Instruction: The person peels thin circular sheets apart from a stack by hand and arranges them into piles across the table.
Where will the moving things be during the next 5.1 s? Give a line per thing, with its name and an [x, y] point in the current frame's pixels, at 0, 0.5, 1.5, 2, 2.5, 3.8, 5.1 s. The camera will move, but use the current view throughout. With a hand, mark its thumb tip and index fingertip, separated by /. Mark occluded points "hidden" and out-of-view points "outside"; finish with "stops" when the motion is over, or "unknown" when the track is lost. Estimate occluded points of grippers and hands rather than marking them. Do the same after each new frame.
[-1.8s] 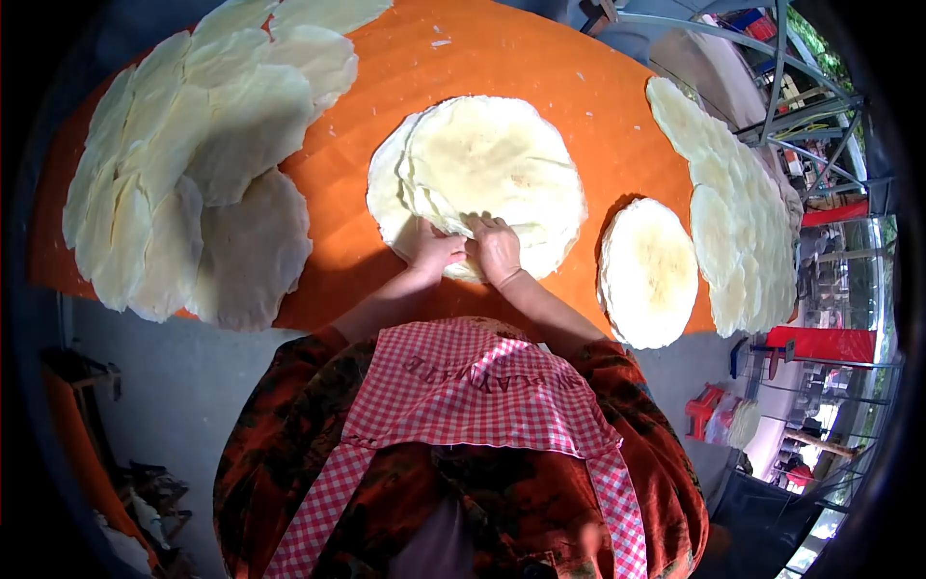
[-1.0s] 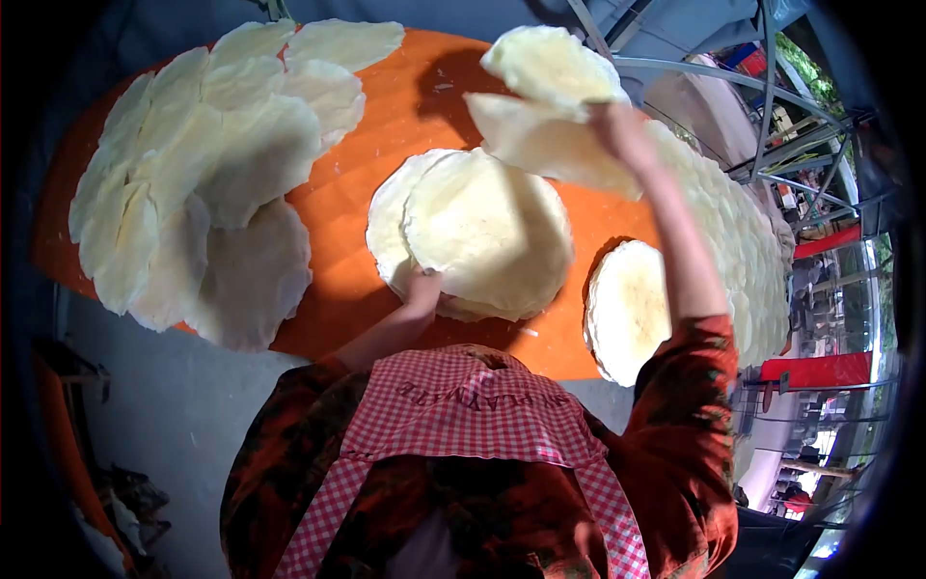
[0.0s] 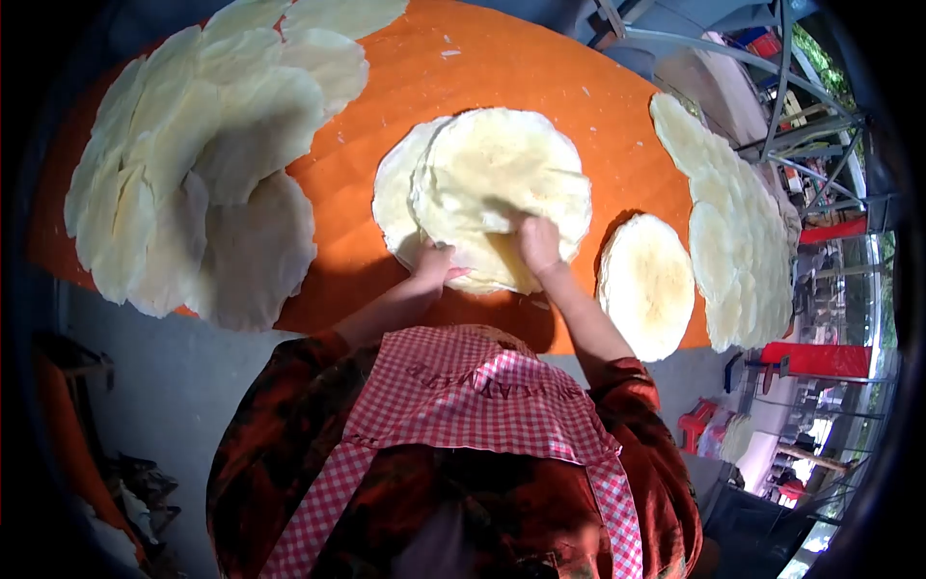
stack of thin round sheets: [503, 177] [502, 184] [497, 188] [532, 166] [486, 234] [661, 303] [642, 288]
left hand: [455, 245]/[446, 235] [456, 249]/[456, 243] [458, 257]/[452, 235] [439, 202]/[419, 187] [414, 231]/[416, 222] [633, 271]/[628, 263] [609, 326]/[620, 305]
right hand: [507, 232]/[507, 216] [486, 258]/[483, 232] [456, 256]/[465, 219] [582, 152]/[574, 138] [558, 234]/[550, 231] [663, 352]/[662, 347] [667, 288]/[679, 278]

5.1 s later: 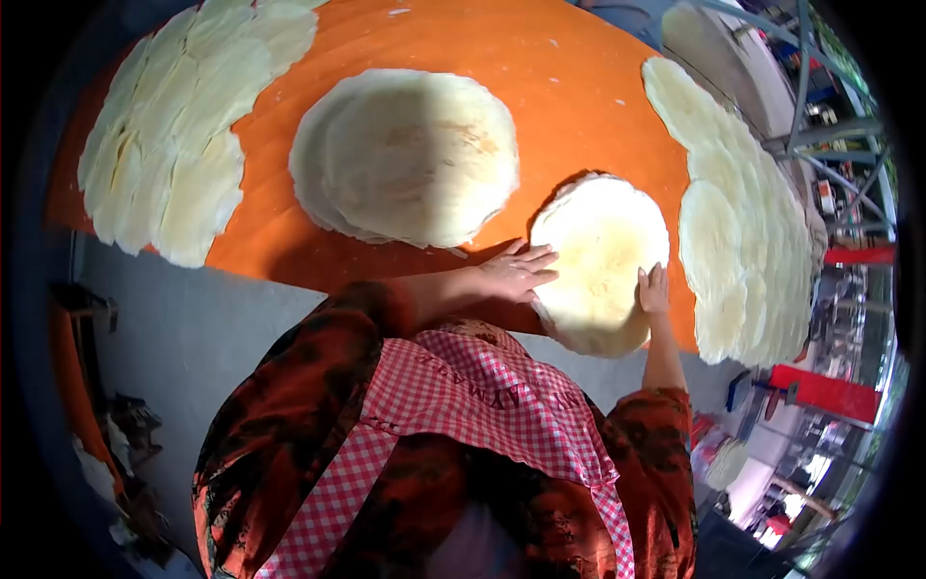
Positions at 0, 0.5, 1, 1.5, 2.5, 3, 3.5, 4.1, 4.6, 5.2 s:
stack of thin round sheets: [599, 263] [566, 249] stops
stack of thin round sheets with brown spots: [405, 156] [393, 154] [379, 146] [387, 145] [387, 146] [391, 147] [391, 147] [388, 151] [411, 135] [392, 147]
left hand: [532, 299]/[551, 276] [329, 187]/[324, 185] [320, 195]/[340, 193] [348, 202]/[352, 185] [329, 195]/[355, 195] [358, 203]/[358, 193] [355, 205]/[359, 196] [360, 210]/[370, 210] [358, 205]/[358, 202] [356, 204]/[358, 204]
right hand: [640, 271]/[659, 262] [404, 231]/[396, 208] [399, 212]/[392, 204] [379, 218]/[386, 195] [388, 194]/[380, 183] [373, 212]/[386, 191] [391, 231]/[376, 197] [355, 219]/[363, 193] [474, 54]/[481, 61] [402, 172]/[406, 172]

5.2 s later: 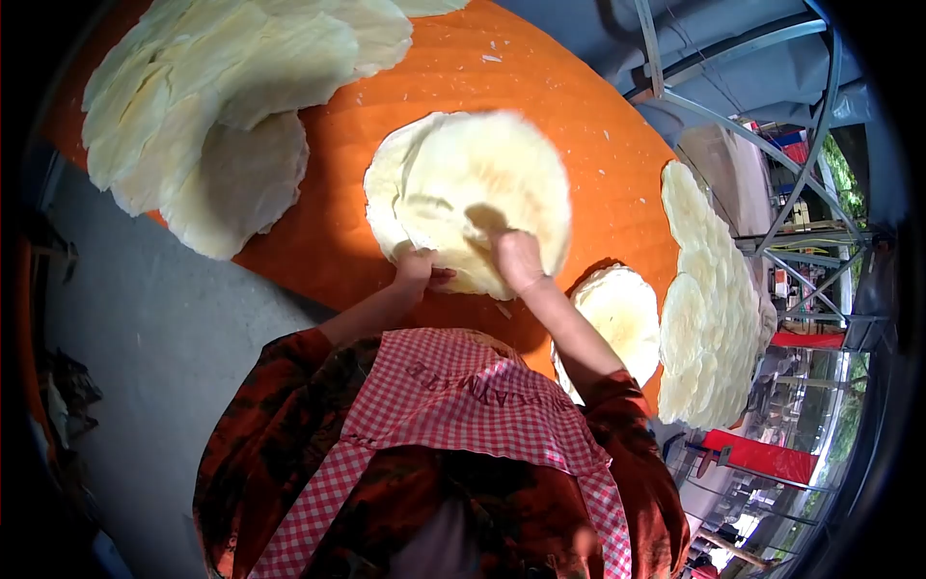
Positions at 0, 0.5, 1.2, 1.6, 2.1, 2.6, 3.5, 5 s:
stack of thin round sheets with brown spots: [475, 203] [476, 199] [467, 197] [455, 205] [453, 197] [455, 197] [457, 202] [468, 238]
left hand: [435, 249]/[430, 248] [437, 254]/[432, 253] [446, 258]/[448, 250] [393, 238]/[392, 230] [398, 254]/[401, 248] [413, 254]/[409, 238] [393, 251]/[395, 245] [373, 237]/[374, 221]
right hand: [499, 238]/[499, 238] [576, 185]/[565, 170] [474, 269]/[472, 246] [550, 184]/[542, 168] [451, 247]/[446, 229] [436, 248]/[438, 219] [440, 265]/[440, 247] [531, 267]/[534, 259]

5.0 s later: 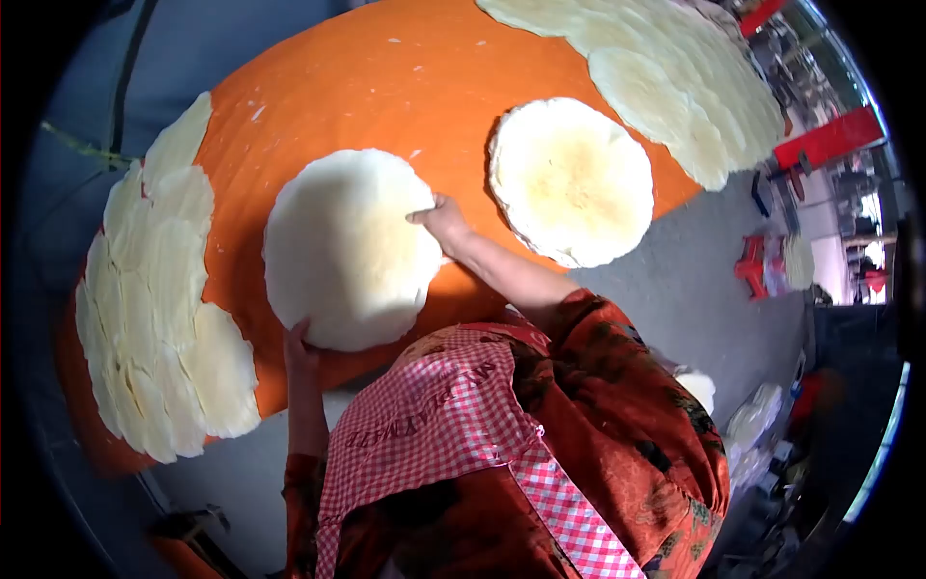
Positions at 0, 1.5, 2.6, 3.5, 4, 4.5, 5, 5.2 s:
stack of thin round sheets with brown spots: [352, 249] [355, 271] [493, 149] [584, 176] [563, 168] stops
left hand: [304, 319]/[300, 306] [319, 370]/[342, 360] [403, 233]/[393, 207] [518, 210]/[489, 194] [482, 287]/[467, 279] [322, 468]/[323, 468] [272, 529]/[272, 529] [233, 518]/[236, 517]
right hand: [408, 217]/[408, 205] [427, 218]/[430, 219] [603, 119]/[601, 79] [657, 181]/[671, 159] [630, 176]/[633, 155] [273, 360]/[271, 357] [150, 423]/[152, 424] [131, 416]/[133, 417]

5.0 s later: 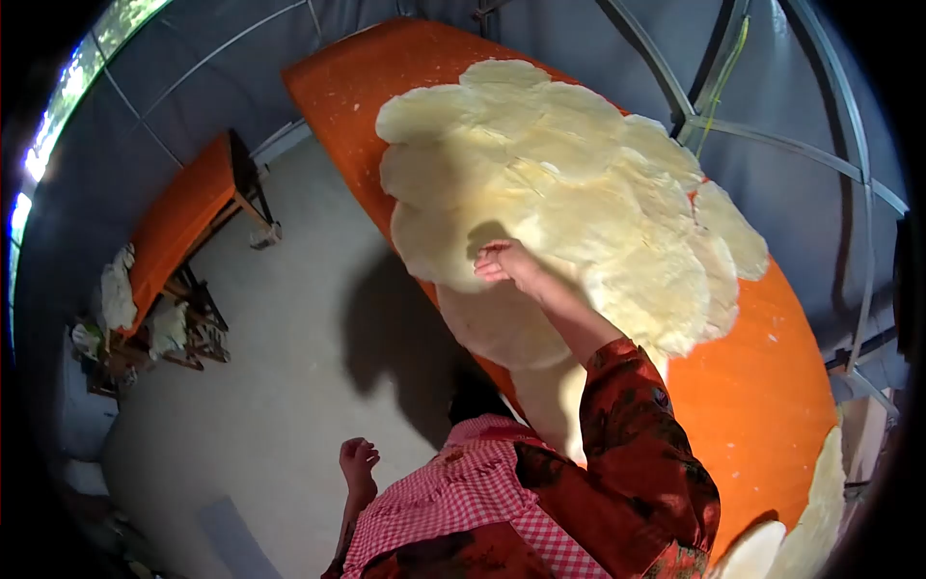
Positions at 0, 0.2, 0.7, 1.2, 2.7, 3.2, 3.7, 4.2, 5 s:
bunch of pale round sheets: [427, 116] [427, 116] [429, 119] [436, 129] [436, 125] [426, 134] [444, 141] [472, 215] [520, 276]
left hand: [365, 444]/[362, 441] [353, 377]/[351, 376] [332, 307]/[332, 301] [353, 182]/[355, 180] [374, 164]/[379, 164] [373, 156]/[388, 161] [384, 130]/[399, 135] [393, 238]/[401, 243] [440, 313]/[447, 317]
right hand: [486, 253]/[480, 252] [453, 188]/[448, 189] [441, 128]/[442, 136] [452, 135]/[460, 140] [453, 138]/[457, 144] [448, 134]/[452, 138] [424, 151]/[429, 150] [422, 267]/[438, 245] [465, 363]/[492, 320]

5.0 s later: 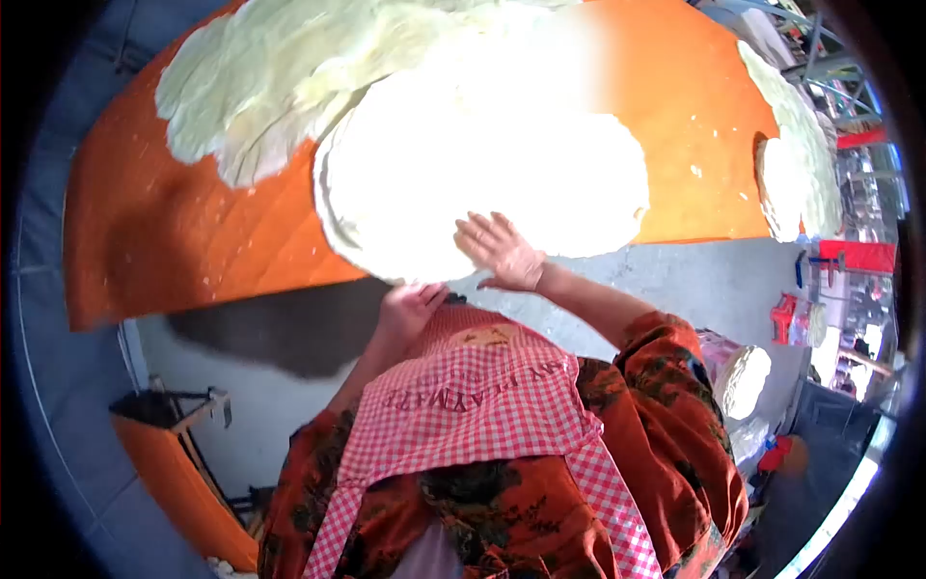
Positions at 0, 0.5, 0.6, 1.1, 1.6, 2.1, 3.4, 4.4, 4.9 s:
bunch of pale round sheets: [420, 174] [394, 155] [457, 156] [584, 165] [721, 20] [692, 103] [704, 134] [737, 128] [694, 128]
left hand: [415, 285]/[424, 280] [453, 287]/[467, 275] [482, 279]/[496, 271] [573, 272]/[582, 248] [632, 124]/[657, 127] [631, 92]/[653, 91] [671, 184]/[661, 170] [664, 146]/[654, 134] [644, 125]/[626, 105]
right hand: [484, 287]/[459, 236] [531, 147]/[485, 124] [571, 208]/[551, 185] [606, 246]/[597, 227] [775, 14]/outside [725, 160]/[729, 134] [740, 125]/[734, 118] [784, 115]/[779, 109] [698, 157]/[691, 142]

